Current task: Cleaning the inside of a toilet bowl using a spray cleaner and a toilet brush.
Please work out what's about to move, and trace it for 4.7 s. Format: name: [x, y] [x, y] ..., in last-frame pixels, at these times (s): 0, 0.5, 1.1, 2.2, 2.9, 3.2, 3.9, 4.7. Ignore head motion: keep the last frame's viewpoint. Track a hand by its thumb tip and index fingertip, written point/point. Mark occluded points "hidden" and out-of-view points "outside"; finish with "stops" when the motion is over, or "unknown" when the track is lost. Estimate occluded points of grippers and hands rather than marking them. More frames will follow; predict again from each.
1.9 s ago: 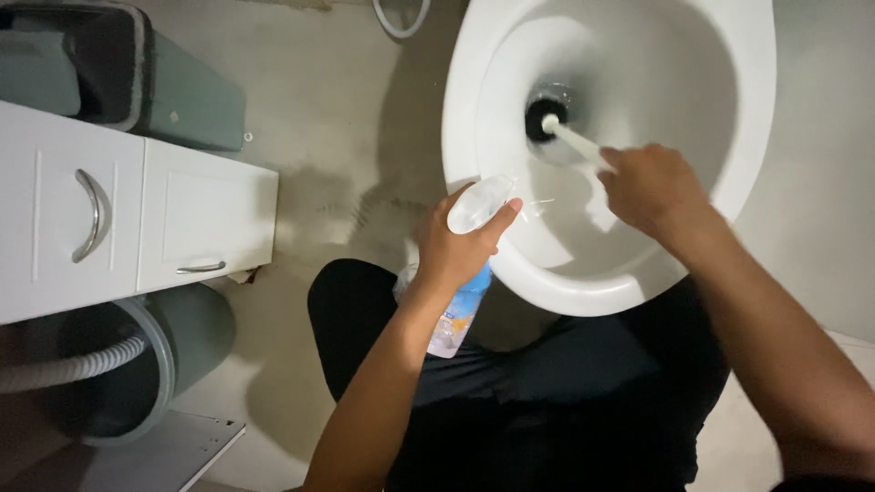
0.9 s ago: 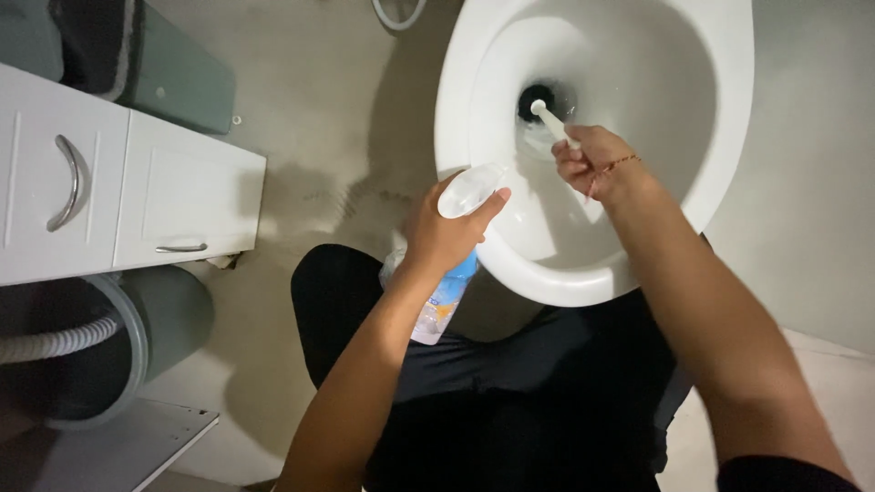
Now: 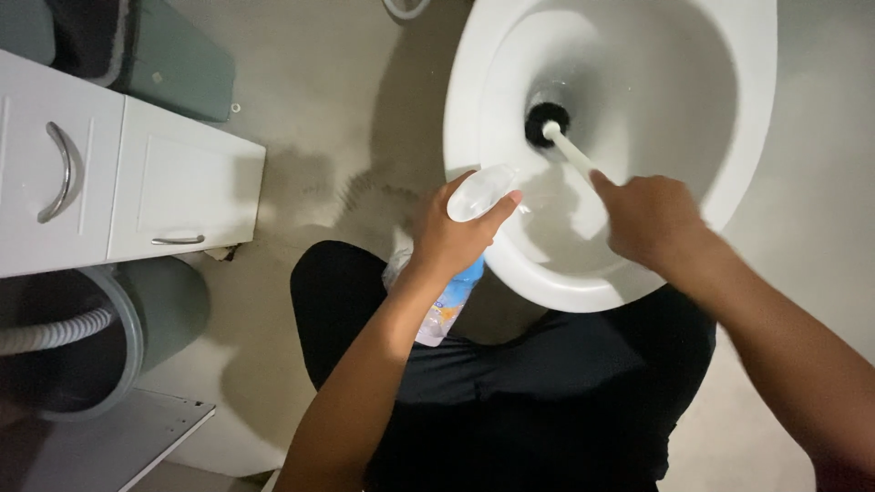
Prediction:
white toilet brush with black bristles: [578, 160] [573, 130] [596, 154] [567, 134] [576, 143] [566, 137] [569, 141] [686, 186]
blue spray bottle with white trigger head: [461, 264] [461, 268] [462, 269] [462, 264] [466, 267] [462, 265] [463, 268] [419, 273]
left hand: [514, 199]/[498, 205] [513, 202]/[503, 196] [514, 200]/[501, 192] [515, 195]/[499, 209] [519, 199]/[501, 211] [514, 197]/[499, 209] [514, 206]/[502, 196] [507, 242]/[497, 225]
right hand: [619, 222]/[600, 170] [581, 149]/[580, 152] [632, 183]/[624, 158] [573, 156]/[586, 151] [579, 169]/[588, 147] [574, 137]/[578, 139] [573, 167]/[573, 172] [748, 238]/[741, 193]

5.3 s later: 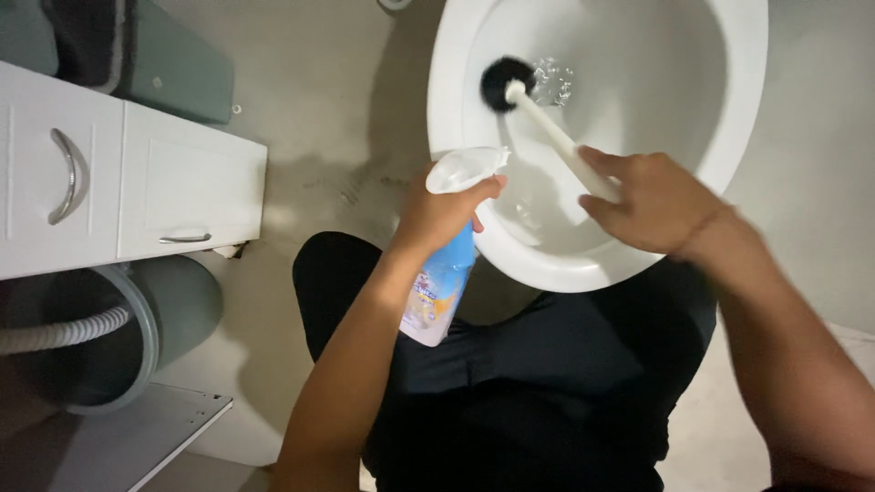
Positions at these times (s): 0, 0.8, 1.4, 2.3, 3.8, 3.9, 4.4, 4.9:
white toilet brush with black bristles: [558, 138] [574, 82] [570, 106] [557, 116] [571, 121] [588, 140] [569, 116] [609, 174]
right hand: [602, 211]/[594, 158] [603, 153]/[609, 99] [588, 140]/[594, 120] [575, 160]/[580, 134] [614, 170]/[600, 134] [630, 190]/[617, 158] [578, 137]/[588, 127] [665, 260]/[641, 205]

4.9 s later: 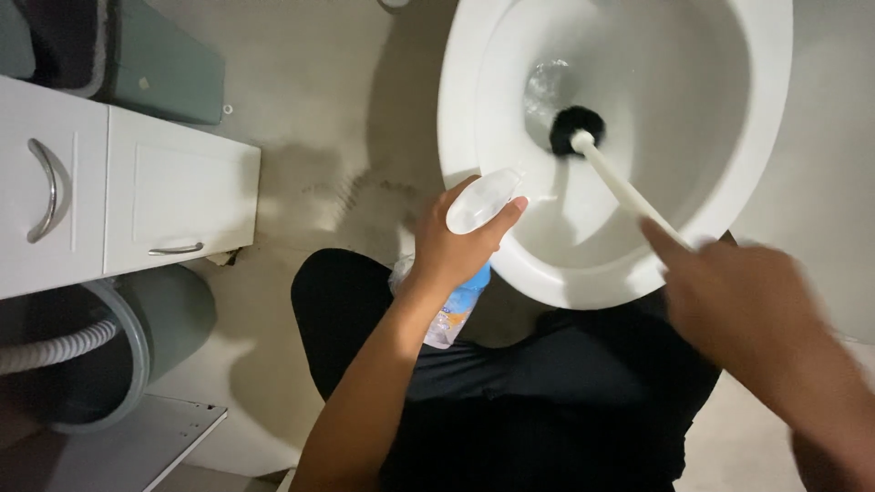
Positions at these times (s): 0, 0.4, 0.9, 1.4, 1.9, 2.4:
white toilet brush with black bristles: [623, 190] [628, 250] [615, 247] [719, 183] [347, 98] [380, 100]
blue spray bottle with white trigger head: [465, 268] [468, 270] [465, 267] [467, 256] [310, 253] [308, 232]
left hand: [518, 205]/[510, 207] [525, 207]/[516, 208] [521, 205]/[510, 196] [526, 199]/[507, 187] [326, 204]/[303, 187] [326, 193]/[283, 174]
right hand: [682, 281]/[657, 223] [707, 323]/[656, 255] [689, 321]/[650, 258] [826, 264]/[819, 223] [421, 176]/[414, 139] [396, 148]/[401, 124]

